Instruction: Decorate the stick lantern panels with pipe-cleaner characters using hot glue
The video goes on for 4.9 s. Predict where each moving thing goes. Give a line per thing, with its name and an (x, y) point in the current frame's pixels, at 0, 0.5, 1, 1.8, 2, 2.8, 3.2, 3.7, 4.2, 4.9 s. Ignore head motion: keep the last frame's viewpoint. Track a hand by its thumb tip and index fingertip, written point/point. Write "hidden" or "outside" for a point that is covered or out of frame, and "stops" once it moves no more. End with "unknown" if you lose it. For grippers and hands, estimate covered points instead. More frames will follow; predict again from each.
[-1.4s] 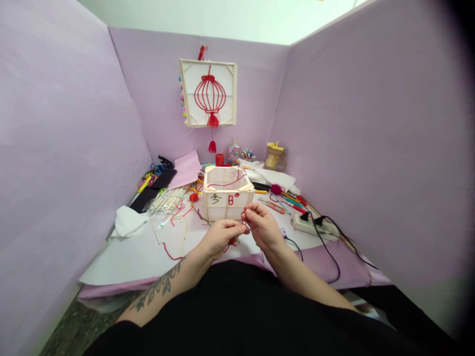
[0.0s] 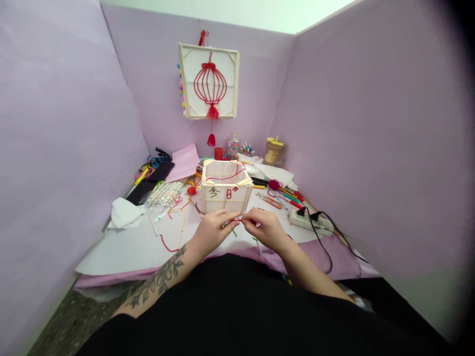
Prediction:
short red yarn piece: (239, 219) (238, 217) (223, 202) (228, 208) (227, 207) (234, 218) (232, 213) (229, 213) (231, 216) (229, 225)
orange-handled thread snips: (270, 201) (264, 198) (261, 197) (239, 208) (237, 213) (238, 214) (248, 201) (242, 208) (244, 208) (241, 228)
left hand: (238, 222)/(242, 214) (232, 219)/(235, 220) (216, 206)/(219, 208) (221, 214)/(223, 214) (221, 211)/(223, 212) (229, 219)/(231, 222) (235, 224)/(238, 224) (231, 217)/(232, 217) (228, 213)/(222, 213) (232, 221)/(221, 220)
right hand: (245, 220)/(241, 225) (258, 202)/(254, 199) (259, 199)/(262, 195) (229, 215)/(229, 215) (235, 219)/(233, 219) (232, 220)/(230, 220) (237, 208)/(239, 213) (229, 215)/(234, 223) (243, 212)/(237, 218) (240, 224)/(238, 242)

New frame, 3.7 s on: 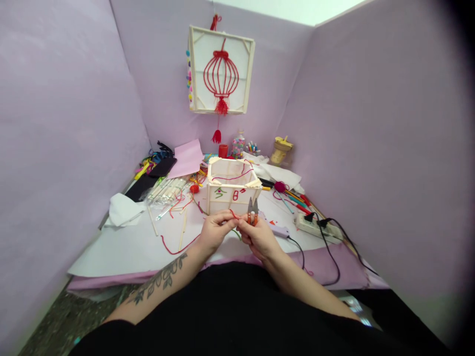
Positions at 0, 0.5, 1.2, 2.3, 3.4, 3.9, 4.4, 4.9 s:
short red yarn piece: (236, 217) (238, 220) (236, 230) (229, 221) (239, 230) (247, 216) (251, 212) (251, 198)
orange-handled thread snips: (252, 213) (254, 212) (249, 234) hidden (285, 209) stops
left hand: (239, 220)/(239, 221) (236, 217)/(228, 216) (240, 226)/(228, 223) (232, 214)/(221, 213) (239, 231)/(236, 225) (234, 223)/(234, 219) (206, 213)/(203, 206) (211, 194)/(207, 193)
right hand: (237, 219)/(242, 227) (253, 216)/(244, 222) (248, 228)/(245, 248) (271, 204)/(265, 204) (243, 229)/(240, 233) (258, 215)/(257, 218) (258, 212)/(257, 214) unknown

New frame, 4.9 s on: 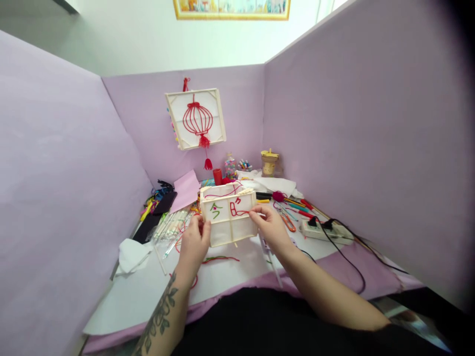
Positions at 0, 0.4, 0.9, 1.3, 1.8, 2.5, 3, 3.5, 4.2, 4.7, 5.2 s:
short red yarn piece: (247, 217) (243, 205) (243, 207) (243, 207) (242, 219) (246, 247) (245, 243) (245, 247) (250, 239) (246, 247) (252, 249)
left hand: (208, 222)/(206, 221) (208, 222)/(205, 223) (209, 223)/(205, 225) (210, 223)/(206, 225) (210, 227)/(206, 226) (243, 247)/(244, 245) (240, 244)/(242, 246) (239, 246)/(242, 249) (241, 246)/(242, 243) (250, 248)/(248, 259) (216, 233)/(205, 228)

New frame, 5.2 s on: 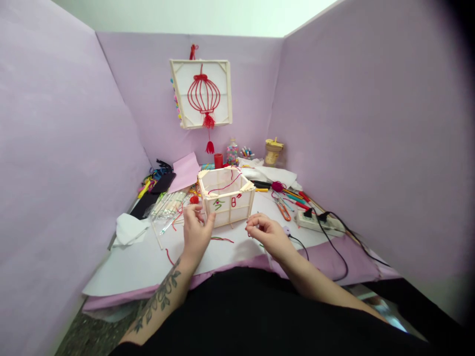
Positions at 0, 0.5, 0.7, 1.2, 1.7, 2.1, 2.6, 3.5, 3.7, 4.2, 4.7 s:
short red yarn piece: (248, 232) (239, 245) stops
lilac hot glue gun: (284, 231) (265, 225) (264, 225) (282, 195) (278, 200) (279, 198) (272, 199) (260, 200) stops
left hand: (213, 214)/(203, 209) (214, 214)/(208, 208) (214, 214)/(208, 208) (211, 201)/(204, 191) (217, 210)/(209, 193) (207, 205)/(195, 189) (206, 209)/(198, 195) (209, 216)/(201, 201) stops
right hand: (247, 226)/(248, 232) (270, 236)/(265, 220) (270, 236)/(266, 220) (272, 209)/(271, 202) (268, 200)/(262, 192) (268, 201)/(262, 197) unknown

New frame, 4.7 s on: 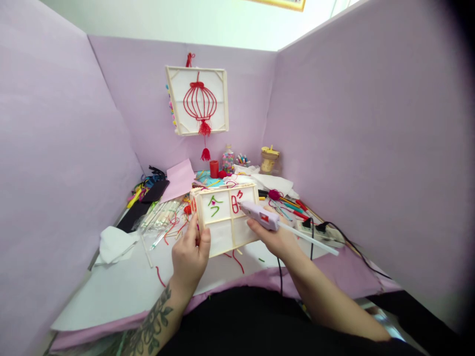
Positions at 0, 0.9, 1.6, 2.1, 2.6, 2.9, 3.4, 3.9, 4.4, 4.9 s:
lilac hot glue gun: (260, 216) (260, 218) (263, 218) (265, 216) (270, 215) (270, 215) (270, 215) (269, 213) stops
right hand: (249, 219)/(253, 220) (249, 221)/(259, 226) (251, 221)/(257, 225) (254, 219)/(259, 223) (259, 219)/(260, 218) (259, 219)/(258, 214) (258, 217)/(258, 213) stops

